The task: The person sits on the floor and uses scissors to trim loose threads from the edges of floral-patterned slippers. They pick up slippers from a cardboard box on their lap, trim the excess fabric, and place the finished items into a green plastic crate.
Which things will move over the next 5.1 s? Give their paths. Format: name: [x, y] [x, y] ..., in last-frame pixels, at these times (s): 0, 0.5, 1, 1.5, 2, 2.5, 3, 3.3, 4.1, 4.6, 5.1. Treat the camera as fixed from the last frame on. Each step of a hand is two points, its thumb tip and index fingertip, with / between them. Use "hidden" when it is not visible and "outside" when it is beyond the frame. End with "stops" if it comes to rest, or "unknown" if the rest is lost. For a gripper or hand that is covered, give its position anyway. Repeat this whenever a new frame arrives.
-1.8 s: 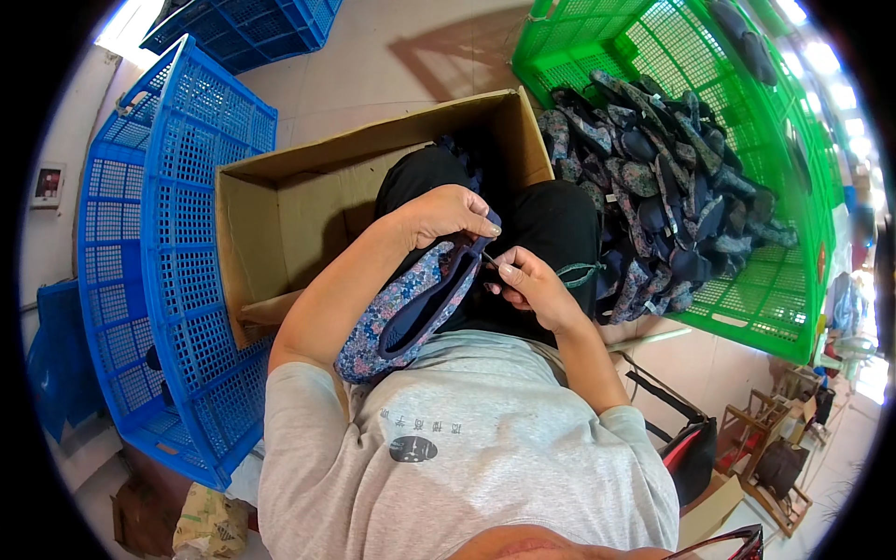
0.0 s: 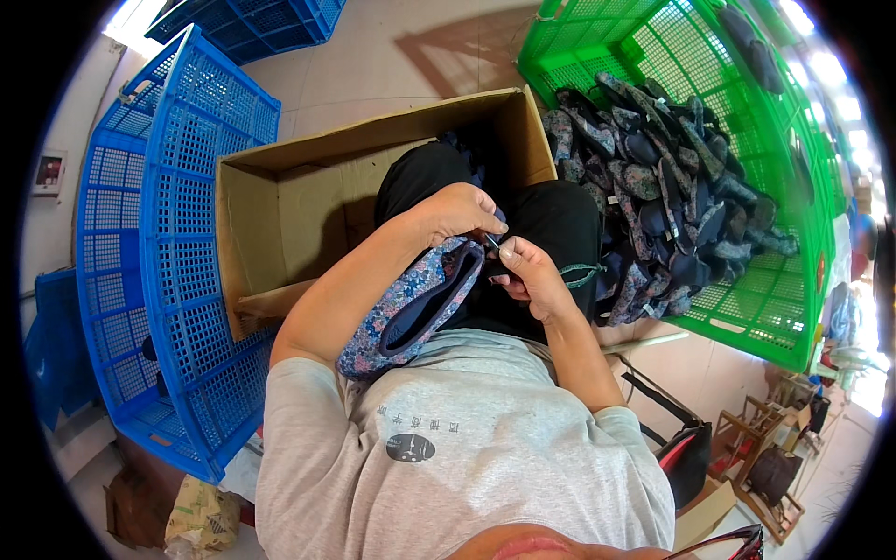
navy slipper with floral lining: [413, 305] [415, 302] [412, 312] [423, 316] [427, 289] [425, 292] [459, 263] [465, 275] [455, 301] [469, 327] [470, 300]
small thread scissors: [497, 248] [507, 262] [499, 259] [499, 257] [507, 245] [503, 229] [509, 193] [510, 192] [508, 241] [510, 272] [489, 232]
left hand: [503, 228]/[495, 231] [476, 159]/[477, 150] [439, 281]/[456, 228] [441, 265]/[456, 229] [426, 242]/[440, 220] [454, 233]/[461, 182] [474, 201]/[471, 163] [482, 200]/[485, 170] [452, 261]/[459, 248] [465, 289]/[480, 297] [481, 274]/[495, 258]
right hand: [503, 248]/[500, 259] [497, 274]/[499, 268] [473, 274]/[483, 265] [477, 265]/[482, 259] [481, 249]/[484, 236] [472, 249]/[496, 203] [486, 220]/[510, 169] [493, 215]/[510, 175] [500, 277]/[485, 258] [499, 311]/[481, 288] [471, 242]/[466, 244]

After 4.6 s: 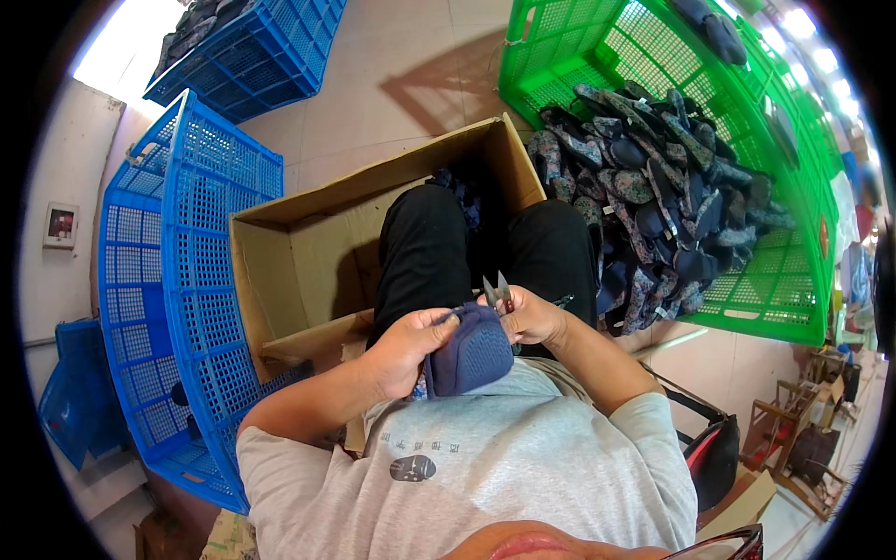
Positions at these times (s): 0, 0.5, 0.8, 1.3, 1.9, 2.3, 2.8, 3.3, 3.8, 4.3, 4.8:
navy slipper with floral lining: [466, 350] [464, 325] [434, 300] [438, 299] [446, 297] [443, 294] [430, 295] [402, 272] [397, 268] [415, 269] [417, 262]
small thread scissors: [498, 294] [478, 260] [496, 270] [487, 272] [498, 265] [497, 270] [499, 272] [491, 274] [484, 296] [504, 292] [505, 292]
left hand: [454, 315]/[472, 321] [466, 299]/[481, 284] [435, 246]/[443, 237] [435, 232]/[439, 240] [444, 255]/[450, 253] [414, 282]/[413, 270] [390, 291]/[377, 292] [358, 271]/[348, 273] [350, 264]/[339, 266] [397, 282]/[378, 252] [462, 277]/[464, 270]
right hand: [492, 332]/[474, 313] [462, 271]/[458, 273] [470, 282]/[470, 271] [459, 296]/[467, 280] [472, 280]/[483, 273] [472, 285]/[483, 278] [468, 281]/[478, 279] [480, 273]/[468, 281] [467, 320]/[468, 279] [477, 301]/[481, 280] [477, 307]/[481, 286]

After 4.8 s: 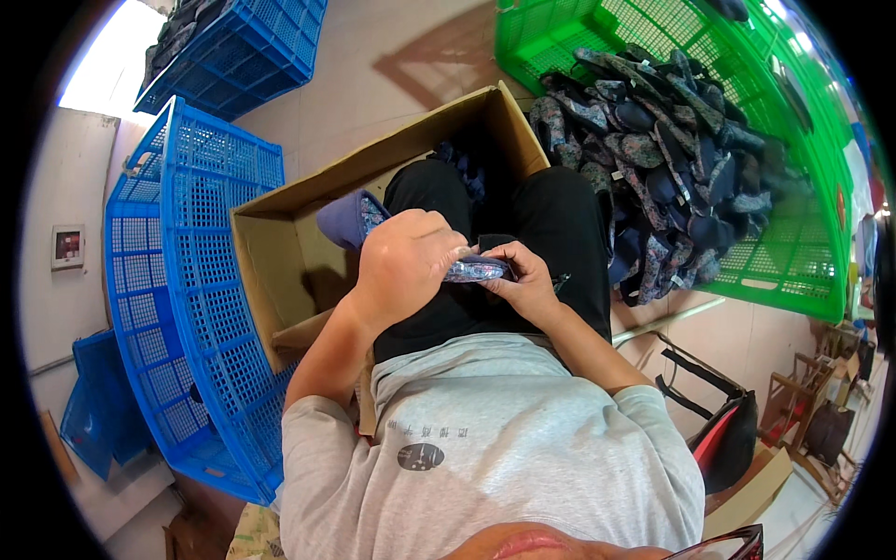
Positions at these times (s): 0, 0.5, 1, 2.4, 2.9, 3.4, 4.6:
navy slipper with floral lining: [413, 241] [416, 243] [417, 241] [447, 229] [486, 178] [481, 242] [453, 223]
small thread scissors: [510, 266] [493, 247] [487, 254] [524, 241] [587, 229] hidden [469, 175]
left hand: [458, 254]/[460, 246] [467, 233]/[464, 229] [473, 232]/[471, 228] [412, 119]/[415, 109] [519, 230]/[502, 209] [467, 229]/[471, 240] [439, 244]/[430, 236]
right hand: [480, 283]/[483, 261] [501, 259]/[486, 236] [487, 264]/[480, 250] [497, 252]/[494, 237] [554, 232]/[562, 216] [489, 261]/[503, 244] [440, 201]/[455, 194]

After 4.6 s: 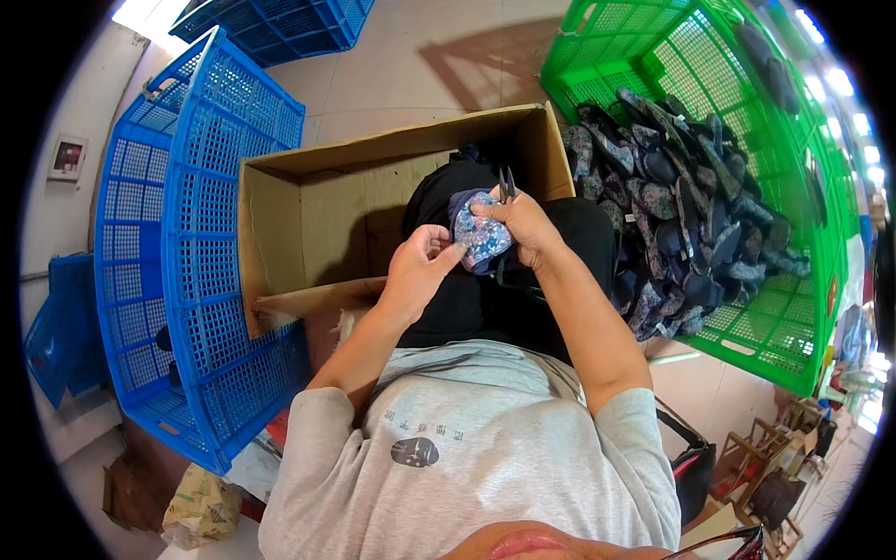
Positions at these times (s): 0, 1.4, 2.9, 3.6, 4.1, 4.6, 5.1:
navy slipper with floral lining: [480, 231] [477, 232] [460, 259] [443, 239] [448, 253] stops
small thread scissors: [507, 188] [509, 209] [488, 243] [472, 230] [511, 233] [529, 238] [553, 247]
left hand: [461, 249]/[452, 238] [455, 253]/[448, 251] [455, 238]/[458, 217] [433, 187]/[431, 179] [414, 194]/[407, 154] [399, 185]/[395, 154] [367, 189]/[368, 182]
right hand: [472, 206]/[488, 203] [474, 206]/[492, 208] [473, 255]/[482, 243] [460, 249]/[468, 238] [482, 252]/[488, 241] [504, 235]/[505, 226] [531, 228]/[525, 230]

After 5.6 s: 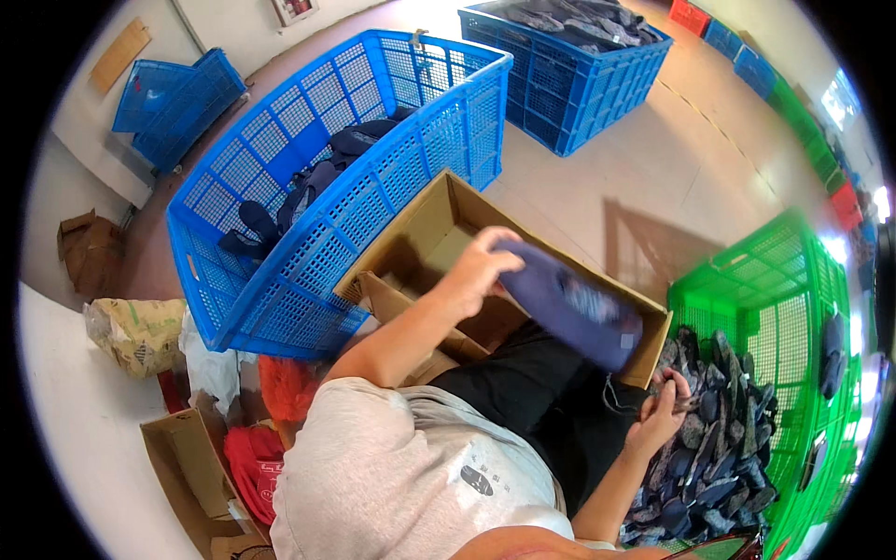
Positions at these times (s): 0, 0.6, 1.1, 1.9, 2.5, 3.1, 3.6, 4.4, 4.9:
navy slipper with floral lining: hidden hidden [619, 443] [633, 439] [615, 376] [507, 397] stops
small thread scissors: [675, 403] [669, 473] [596, 514] [598, 479] [670, 446] [600, 401] [632, 420] [586, 428] [580, 407]
left hand: [519, 262]/[520, 240] [496, 229]/[485, 208] [550, 277]/[549, 259] [569, 314]/[573, 299] [577, 359]/[603, 349] [561, 395]/[585, 392] [565, 399]/[581, 392] [589, 393]/[583, 393] [592, 395]/[585, 394]
right hand: [674, 381]/[676, 373] [679, 468]/[683, 465] [601, 508]/[604, 507] [606, 470]/[606, 471] [662, 440]/[662, 424] [581, 394]/[579, 390] [616, 403]/[617, 405] [600, 432]/[587, 427] [585, 410]/[576, 416]

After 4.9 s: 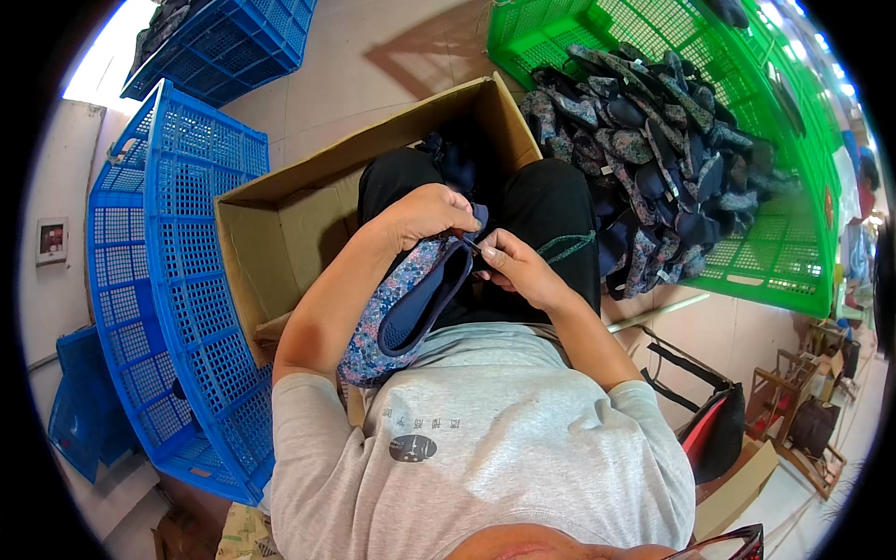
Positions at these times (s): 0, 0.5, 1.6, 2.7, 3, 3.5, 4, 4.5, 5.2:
navy slipper with floral lining: [409, 305] [409, 305] [424, 309] [425, 307] [426, 302] [413, 280] [418, 260] [432, 283] [442, 275]
small thread scissors: [477, 248] [477, 245] [471, 238] [466, 244] [486, 201] [474, 220] [459, 176] [479, 211] hidden
left hand: [478, 226]/[470, 232] [477, 226]/[471, 231] [451, 264]/[437, 253] [448, 254]/[441, 252] [442, 249]/[436, 248] [426, 209]/[424, 187] [413, 190]/[419, 162] [426, 226]/[441, 210] [427, 225]/[452, 218]
right hand: [485, 247]/[485, 258] [483, 245]/[484, 256] [479, 239]/[475, 242] [474, 245]/[476, 246] [491, 202]/[487, 208] [449, 242]/[465, 196] [457, 194]/[458, 160] [477, 226]/[473, 218] [440, 232]/[430, 224]

